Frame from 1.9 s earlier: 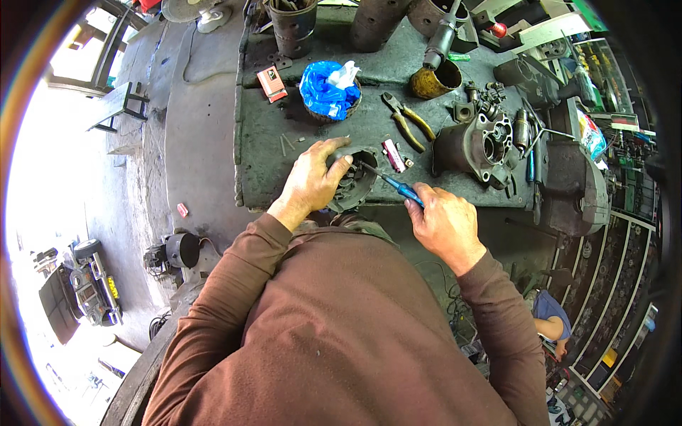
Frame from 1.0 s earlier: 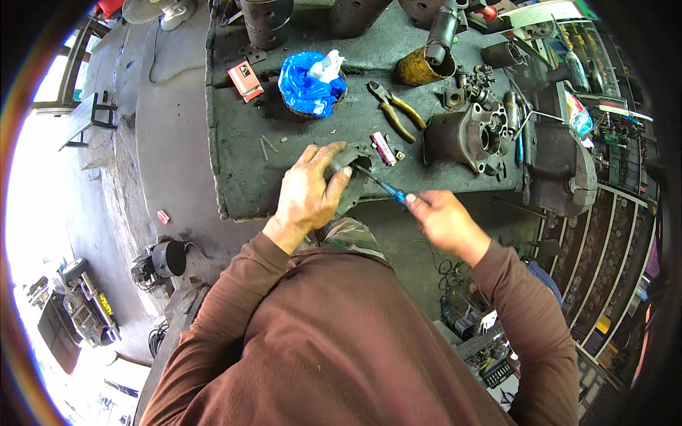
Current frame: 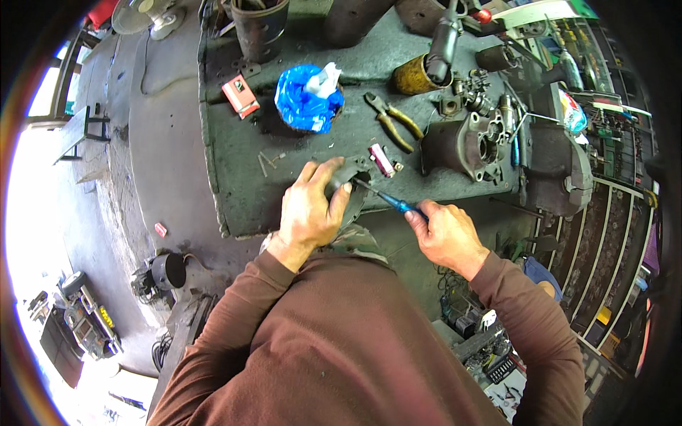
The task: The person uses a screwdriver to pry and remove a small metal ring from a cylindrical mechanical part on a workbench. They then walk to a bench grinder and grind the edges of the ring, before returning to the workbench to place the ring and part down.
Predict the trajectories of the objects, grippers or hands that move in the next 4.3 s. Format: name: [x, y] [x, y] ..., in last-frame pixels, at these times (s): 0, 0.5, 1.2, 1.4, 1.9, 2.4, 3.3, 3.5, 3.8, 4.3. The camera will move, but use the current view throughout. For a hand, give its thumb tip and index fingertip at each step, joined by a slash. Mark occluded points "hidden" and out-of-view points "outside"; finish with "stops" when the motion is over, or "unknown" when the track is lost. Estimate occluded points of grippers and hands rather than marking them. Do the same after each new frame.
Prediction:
blue-handled screwdriver: [390, 199] [395, 200] [361, 160] [349, 164] stops
round silver alternator housing: [347, 187] [344, 195] [298, 243] [291, 241] [292, 225] [278, 224] [295, 228] [290, 238] [287, 246] [281, 259]
left hand: [343, 186]/[337, 161] [335, 179]/[324, 154] [294, 241]/[239, 216] [260, 239]/[240, 220] [245, 225]/[284, 217] [219, 225]/[246, 197] [273, 235]/[254, 210] [279, 250]/[251, 225] [278, 261]/[251, 238] [241, 250]/[257, 261]
right hand: [409, 215]/[425, 216] [419, 216]/[424, 221] [384, 185]/[390, 159] [364, 213]/[360, 193] [342, 211]/[327, 177] [328, 220]/[322, 205] [331, 232]/[333, 212] [326, 236]/[329, 219] [319, 241]/[322, 227] [317, 232]/[305, 216]

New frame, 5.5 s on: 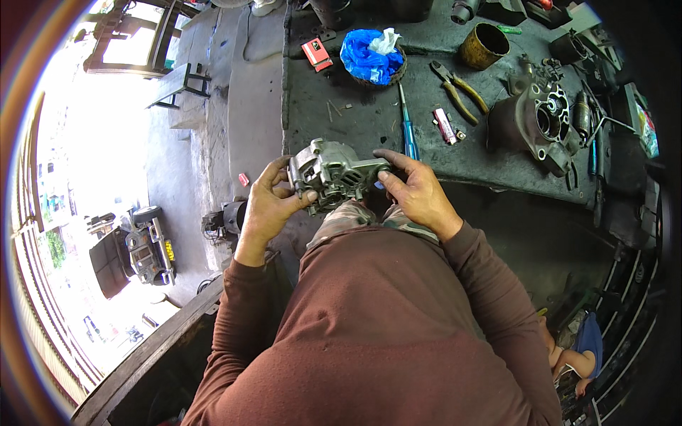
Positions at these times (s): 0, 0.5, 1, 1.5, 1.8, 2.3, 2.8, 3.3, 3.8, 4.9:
round silver alternator housing: [331, 175] [318, 169] [338, 136] [331, 138] [337, 139] [355, 124] [355, 124] [355, 124] [355, 124] [360, 125]
crumpled blue and white plastic bag: [372, 55] [372, 55] [372, 55] [372, 55] [372, 55] [372, 55] [385, 61] [360, 74] [342, 82] [479, 209]
left hand: [312, 194]/[293, 159] [307, 195]/[289, 160] [330, 161]/[335, 152] [317, 151]/[311, 136] [327, 145]/[320, 131] [339, 92]/[336, 74] [370, 56]/[367, 47] [336, 83]/[334, 74] [325, 83]/[318, 74] [386, 165]/[388, 136]
right hand: [379, 178]/[373, 159] [372, 170]/[372, 147] [434, 199]/[437, 187] [442, 264]/[449, 260] [450, 251]/[456, 246] [484, 226]/[488, 222] [474, 221]/[478, 216] [425, 143]/[431, 126] [350, 90]/[337, 89] [478, 212]/[477, 208]

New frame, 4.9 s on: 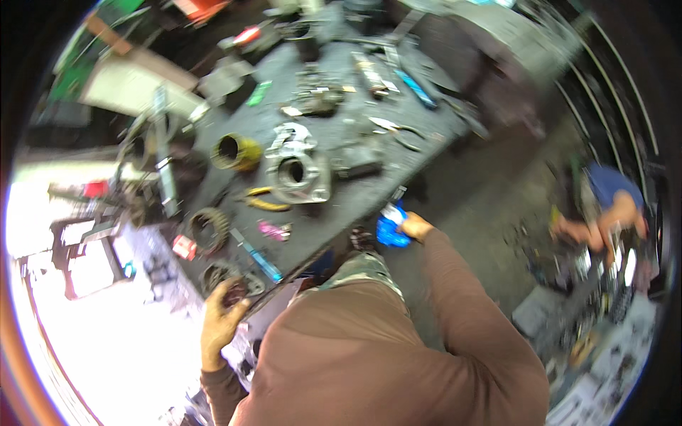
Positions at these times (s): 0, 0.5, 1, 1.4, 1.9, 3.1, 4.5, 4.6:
crumpled blue and white plastic bag: [392, 227] [290, 276] [195, 352] [193, 359] [200, 385] outside hidden hidden
left hand: [247, 302]/[240, 279] [264, 319]/[250, 291] [200, 354]/[188, 345] [201, 353]/[192, 358] [206, 391]/[201, 390] outside [264, 407]/[279, 405] [258, 387]/[268, 382]
right hand: [393, 230]/[392, 226] [304, 286]/[278, 268] [199, 345]/[205, 350] [189, 364]/[191, 361] [200, 378]/[197, 377] outside [264, 414]/[260, 393] [262, 397]/[265, 382]

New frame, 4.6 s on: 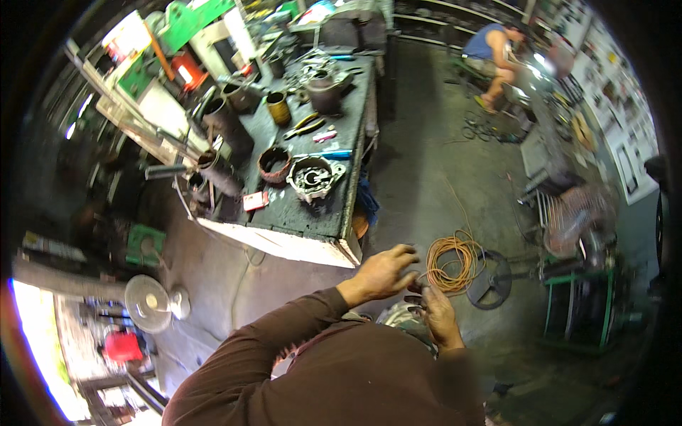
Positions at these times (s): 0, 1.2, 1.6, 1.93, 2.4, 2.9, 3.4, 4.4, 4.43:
copper-wound stator ring: [275, 164] [276, 176] [281, 149] [297, 137] [299, 140] [300, 151] [315, 174] [326, 153] [327, 150]
left hand: [414, 276]/[417, 260] [269, 188]/[268, 198] [277, 166]/[265, 169] [291, 163]/[272, 160] [292, 152]/[291, 155] [306, 161]/[305, 166] [322, 184]/[323, 188] [327, 164]/[319, 170] [326, 161]/[317, 166]
right hand: [428, 288]/[415, 281] [382, 150]/[380, 153] [322, 120]/[319, 133] [299, 115]/[293, 134] [324, 125]/[317, 128] [322, 127]/[314, 130] [321, 150]/[319, 165] [332, 146]/[315, 147] [332, 145]/[312, 143]

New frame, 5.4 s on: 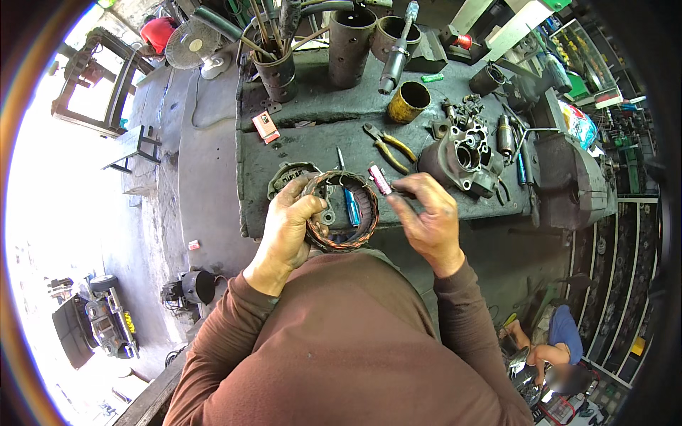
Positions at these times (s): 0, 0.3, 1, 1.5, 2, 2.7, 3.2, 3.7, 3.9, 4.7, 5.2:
copper-wound stator ring: [340, 211] [334, 214] [332, 219] [331, 219] [271, 256] [137, 247] [103, 202] [99, 136] [100, 125] [106, 82] [124, 71]
left hand: [320, 201]/[324, 179] [320, 207]/[322, 180] [317, 210]/[323, 185] [319, 212]/[321, 194] [256, 246]/[263, 235] [130, 248]/[130, 248] [97, 208]/[97, 210] [93, 144]/[93, 143] [97, 129]/[99, 128] [101, 86]/[102, 86] [119, 74]/[120, 75]
right hand: [390, 201]/[395, 185] [362, 198]/[367, 180] [346, 201]/[347, 175] [332, 196]/[328, 180] [249, 237]/[248, 229] unknown

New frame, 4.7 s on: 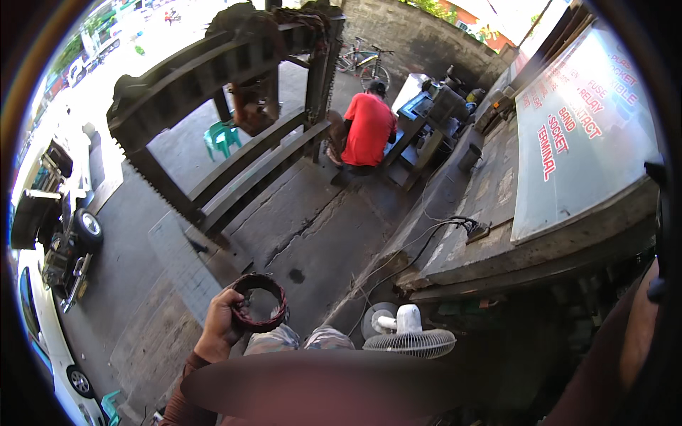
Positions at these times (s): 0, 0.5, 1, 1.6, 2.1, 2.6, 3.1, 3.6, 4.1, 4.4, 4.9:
copper-wound stator ring: [258, 302] [295, 211] [364, 139] [399, 111] [407, 109] [412, 105] [396, 104] [396, 103] [405, 107] [411, 105] [414, 102]
left hand: [239, 292]/[240, 290] [284, 200]/[283, 201] [354, 131]/[354, 132] [394, 105]/[397, 105] [401, 104]/[402, 103] [407, 101]/[407, 101] [390, 100]/[391, 100] [389, 100]/[392, 99] [401, 97]/[404, 100] [406, 97]/[412, 102] [410, 96]/[412, 102]

